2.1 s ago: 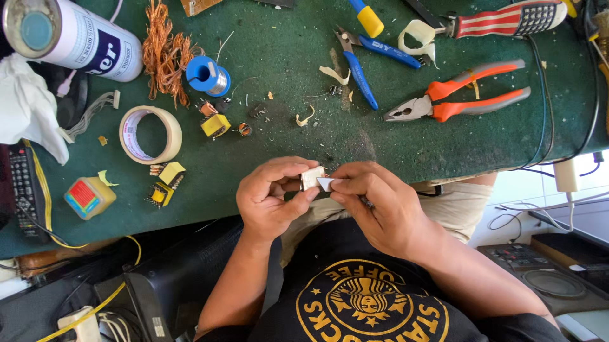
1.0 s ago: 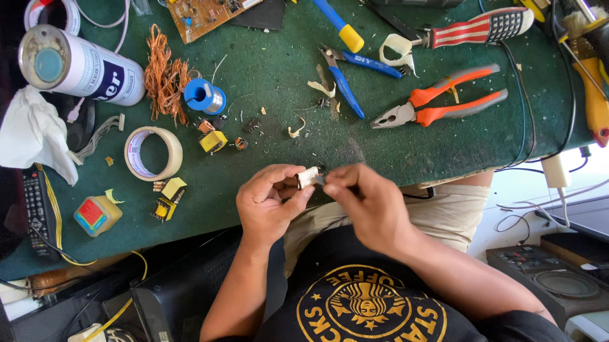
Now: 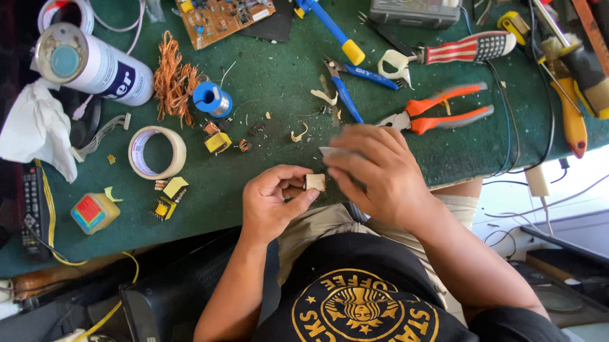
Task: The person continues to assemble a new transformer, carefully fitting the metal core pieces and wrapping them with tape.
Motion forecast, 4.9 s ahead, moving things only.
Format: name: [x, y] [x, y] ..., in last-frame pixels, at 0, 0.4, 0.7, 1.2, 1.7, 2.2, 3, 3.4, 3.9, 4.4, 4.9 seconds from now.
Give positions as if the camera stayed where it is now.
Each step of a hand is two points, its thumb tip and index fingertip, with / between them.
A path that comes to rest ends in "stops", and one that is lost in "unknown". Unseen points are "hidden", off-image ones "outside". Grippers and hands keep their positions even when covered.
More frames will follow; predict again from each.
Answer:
small tape-wrapped transformer: [315, 182] [318, 186] [318, 189] [317, 184] [318, 180] [311, 179] [323, 180] [334, 172] [341, 165] [348, 149] [314, 96]
left hand: [317, 198]/[308, 176] [324, 203]/[315, 180] [320, 203]/[316, 181] [323, 202]/[316, 178] [317, 192]/[305, 161] [314, 186]/[299, 165] [324, 192]/[318, 177] [330, 187]/[308, 171] [379, 212]/[359, 214] [384, 223]/[377, 220] [362, 240]/[372, 235]
right hand: [332, 172]/[327, 164] [327, 185]/[330, 189] [331, 184]/[331, 187] [324, 188]/[323, 184] [326, 171]/[320, 177] [321, 178]/[323, 178] [335, 177]/[337, 187] [342, 163]/[336, 165] [362, 151]/[353, 158] [375, 140]/[366, 152] [323, 61]/[315, 76]

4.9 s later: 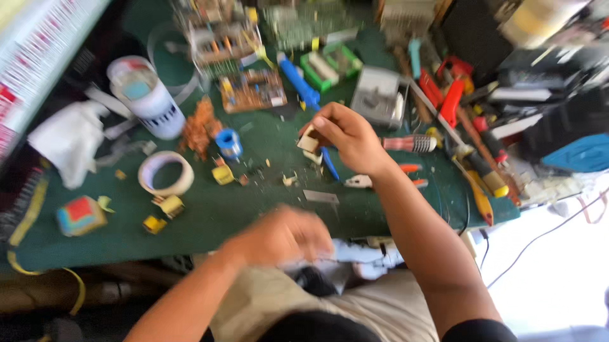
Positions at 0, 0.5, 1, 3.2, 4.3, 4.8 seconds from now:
small tape-wrapped transformer: [308, 143] [311, 142] [302, 154] [303, 150] [311, 159] [309, 157]
soldering iron with light blue handle: [415, 51] [415, 51] [415, 51] [415, 51] [449, 31] [444, 21]
left hand: [326, 251]/[334, 248] [310, 155]/[305, 146] [299, 157]/[301, 151] [308, 151]/[313, 147] [316, 162]/[322, 157] [313, 159]/[319, 153]
right hand: [317, 124]/[311, 132] [317, 133]/[315, 137] [317, 138]/[313, 145] [427, 209]/[432, 216] [452, 44]/[444, 53] [443, 31]/[445, 37]

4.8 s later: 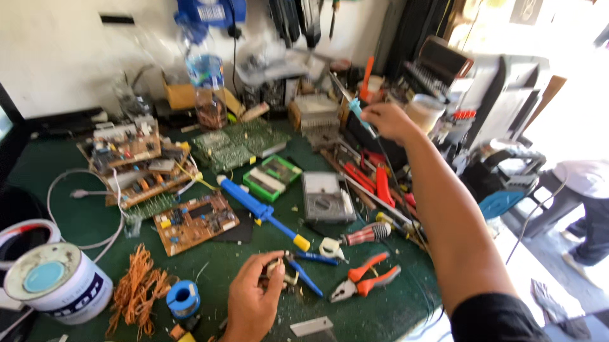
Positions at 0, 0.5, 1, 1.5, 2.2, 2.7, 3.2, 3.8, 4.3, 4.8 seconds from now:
small tape-wrapped transformer: [275, 268] [274, 268] [270, 273] [242, 253] [254, 268] [223, 264] [235, 269] [244, 280] stops
silver utility knife blade: [311, 326] [311, 326] [311, 326] [311, 326] [282, 312] [263, 302] [274, 261] [261, 280] [260, 279] [264, 275]
soldering iron with light blue handle: [358, 110] [341, 141] [340, 148] stops
left hand: [282, 271]/[283, 258] [280, 270]/[284, 259] [278, 275]/[282, 262] [245, 262]/[232, 239] [250, 284]/[245, 251] [226, 279]/[220, 255] [241, 288]/[227, 261] [251, 297]/[236, 279] stops
right hand: [361, 119]/[362, 122] [345, 149]/[353, 156] [339, 162]/[352, 165] [331, 260]/[317, 259] [315, 301]/[311, 298] [285, 308]/[273, 310] [287, 273]/[283, 267] [270, 289]/[272, 285] [267, 289]/[273, 288] [272, 286]/[279, 285]

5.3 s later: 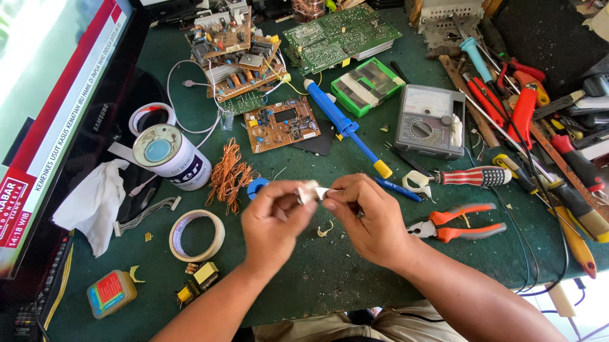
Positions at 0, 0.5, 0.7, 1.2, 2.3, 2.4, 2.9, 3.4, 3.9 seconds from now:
small tape-wrapped transformer: [306, 192] [307, 194] [308, 196] [308, 196] [318, 202] [319, 203] [322, 205] [312, 201] [322, 204]
silver utility knife blade: [323, 192] [320, 196] [320, 197] [320, 195] [342, 205] [342, 208] [340, 212] [338, 216] [361, 178]
left hand: [313, 210]/[301, 190] [312, 212]/[298, 192] [311, 213]/[299, 194] [312, 213]/[300, 195] [321, 218]/[313, 198] [322, 219]/[315, 199] [322, 218]/[323, 197] [325, 218]/[315, 188] [325, 218]/[320, 195]
right hand: [328, 204]/[336, 207] [325, 206]/[331, 208] [326, 205]/[331, 208] [325, 206]/[335, 209] [332, 203]/[327, 199] [334, 201]/[328, 203] [338, 205]/[333, 203] [323, 211]/[323, 207] [342, 198]/[342, 201]

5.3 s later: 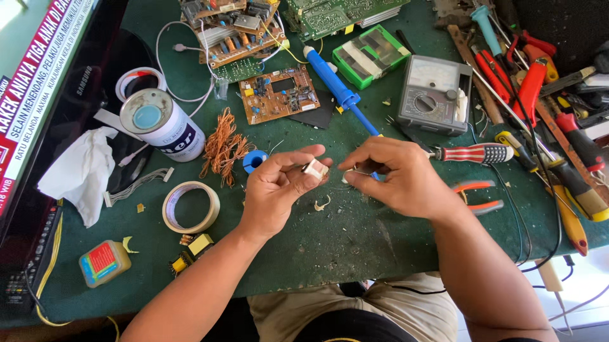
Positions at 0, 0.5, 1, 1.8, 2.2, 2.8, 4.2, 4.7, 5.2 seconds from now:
small tape-wrapped transformer: [315, 170] [325, 183] [316, 167] [314, 168] [316, 169] [323, 177] [327, 178] [322, 170] [317, 172]
silver utility knife blade: [360, 171] [349, 177] [338, 174] [323, 171] [333, 173] [348, 177] hidden hidden [353, 169]
left hand: [316, 184]/[311, 161] [314, 184]/[320, 164] [317, 186]/[312, 158] [315, 188]/[306, 167] [317, 189]/[309, 169] [325, 194]/[318, 170] stops
right hand: [352, 177]/[345, 170] [333, 186]/[326, 168] [348, 178]/[347, 150] [326, 181]/[336, 180] [331, 174]/[339, 177] [332, 183]/[331, 171] [337, 178]/[335, 180] [334, 173]/[330, 181] [329, 183]/[329, 181]

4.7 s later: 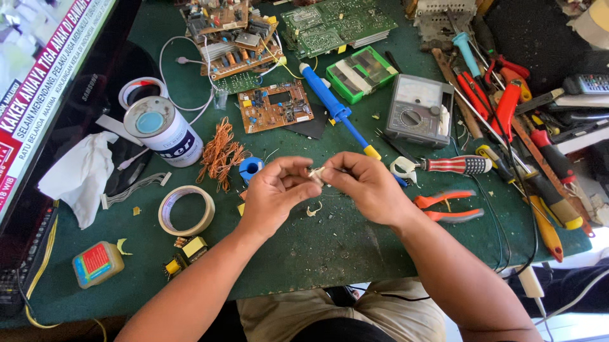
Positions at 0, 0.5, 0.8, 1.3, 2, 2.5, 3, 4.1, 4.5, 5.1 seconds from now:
small tape-wrapped transformer: [316, 176] [311, 178] [310, 185] [302, 175] [300, 165] [294, 162] [302, 164] [323, 184] [321, 183] [305, 164]
silver utility knife blade: hidden [344, 175] [344, 170] [343, 162] hidden hidden [358, 181] [342, 194] stops
left hand: [317, 192]/[309, 167] [318, 195]/[313, 171] [311, 192]/[315, 172] [306, 182]/[308, 166] [294, 170]/[295, 159] [284, 164]/[286, 157] [299, 169]/[295, 157] [322, 196]/[313, 179] [320, 193]/[315, 178] [300, 172]/[294, 149]
right hand: [328, 178]/[323, 185] [323, 187]/[323, 186] [323, 181]/[321, 186] [325, 184]/[321, 185] [326, 172]/[323, 176] [324, 171]/[321, 173] [321, 186]/[326, 156] [328, 175]/[328, 181] [336, 168]/[332, 172] [334, 165]/[334, 164]

